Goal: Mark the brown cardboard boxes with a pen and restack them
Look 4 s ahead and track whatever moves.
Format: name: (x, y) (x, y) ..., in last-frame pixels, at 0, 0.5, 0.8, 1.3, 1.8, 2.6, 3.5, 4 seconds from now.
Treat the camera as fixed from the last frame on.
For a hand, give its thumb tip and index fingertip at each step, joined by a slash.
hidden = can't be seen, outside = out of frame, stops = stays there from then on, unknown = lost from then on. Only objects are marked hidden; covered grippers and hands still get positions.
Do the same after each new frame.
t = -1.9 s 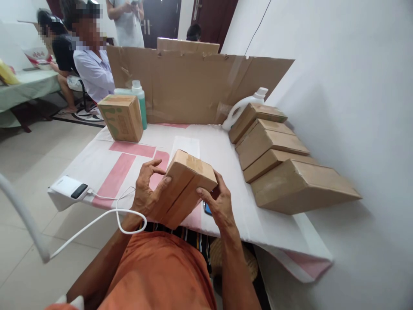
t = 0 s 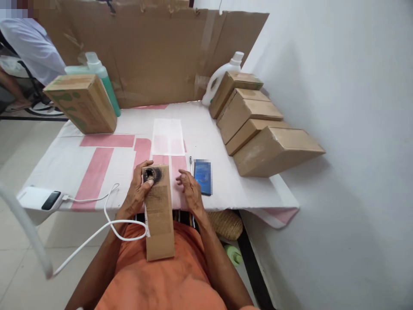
brown cardboard box with a white label: (159, 213) (156, 212) (156, 212) (155, 212) (155, 212) (154, 213) (156, 205) (149, 185)
black and white pen: (191, 165) (188, 168) (184, 163) (194, 179) (181, 172) (191, 173) (183, 164) (183, 164)
left hand: (152, 179)/(151, 163) (158, 187)/(153, 162) (159, 186)/(152, 162) (160, 186)/(152, 162) (160, 187)/(151, 161) (161, 190)/(151, 161) (135, 189)/(132, 172) (128, 189)/(136, 170)
right hand: (180, 173)/(175, 172) (189, 178)/(190, 179) (182, 170)/(188, 175) (206, 171)/(188, 174) (176, 172)/(180, 162) (170, 167)/(175, 174) (173, 192)/(168, 170) (168, 167)/(155, 157)

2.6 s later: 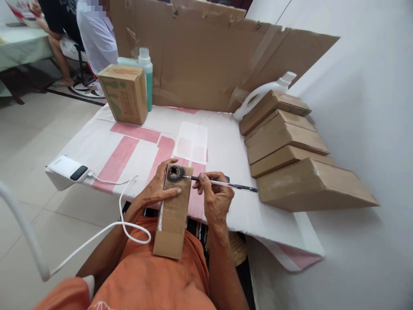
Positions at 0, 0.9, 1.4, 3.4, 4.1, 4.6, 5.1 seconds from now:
brown cardboard box with a white label: (173, 212) (173, 204) (176, 185) (114, 101) stops
thick brown cardboard box: (313, 186) (313, 186) (313, 186) (322, 185) (212, 143) (192, 149) (177, 154)
black and white pen: (219, 183) (209, 172) stops
left hand: (181, 191)/(176, 160) (155, 183)/(154, 166) (154, 181)/(160, 165) (301, 200)/(278, 169) (201, 168)/(187, 145) unknown
right hand: (199, 172)/(200, 180) (187, 195)/(188, 173) (198, 171)/(183, 158) (366, 223)/(341, 206) (220, 172)/(227, 160) (183, 173)/(183, 168) (192, 173)/(193, 161)

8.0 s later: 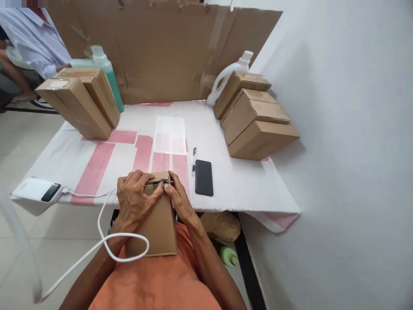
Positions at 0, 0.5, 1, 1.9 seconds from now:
black and white pen: (194, 162) (194, 162) (179, 166) hidden
left hand: (158, 181)/(155, 179) (165, 189)/(157, 175) (166, 198)/(158, 178) (167, 196)/(156, 176)
right hand: (164, 184)/(166, 170) (189, 179)/(189, 178) unknown

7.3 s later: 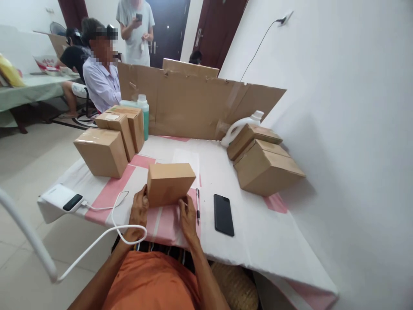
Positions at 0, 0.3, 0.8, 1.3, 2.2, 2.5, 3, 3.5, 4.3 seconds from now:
flat brown cardboard box with printed text: (170, 183) (168, 184) (182, 196) (165, 220) (165, 249) (167, 244) stops
black and white pen: (197, 207) (197, 207) (197, 207) (197, 207) (197, 207) (197, 207) (226, 207) (187, 219) (196, 227)
right hand: (180, 199)/(179, 194) (192, 193)/(184, 194) (202, 203)/(197, 191) (184, 208)/(180, 202) (163, 215)/(166, 210) (197, 204)/(197, 206) (205, 201)/(206, 205) (167, 214)/(165, 212) (178, 216)/(175, 217)

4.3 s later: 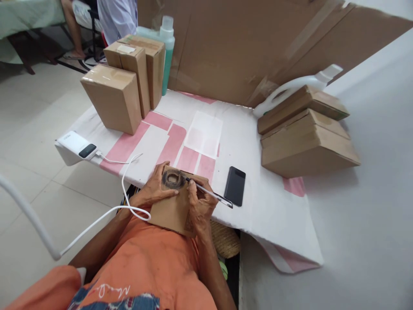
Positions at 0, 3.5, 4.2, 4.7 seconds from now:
flat brown cardboard box with printed text: (176, 201) (168, 197) (187, 169) (186, 175)
black and white pen: (210, 193) (210, 173) stops
black smartphone: (234, 186) (206, 201) (238, 188) (239, 193)
left hand: (177, 193)/(170, 162) (176, 188)/(165, 160) (181, 154)/(170, 141) (165, 183)/(162, 165)
right hand: (192, 181)/(188, 180) (225, 197)/(193, 195) (243, 187)/(244, 187) (194, 198)/(202, 180)

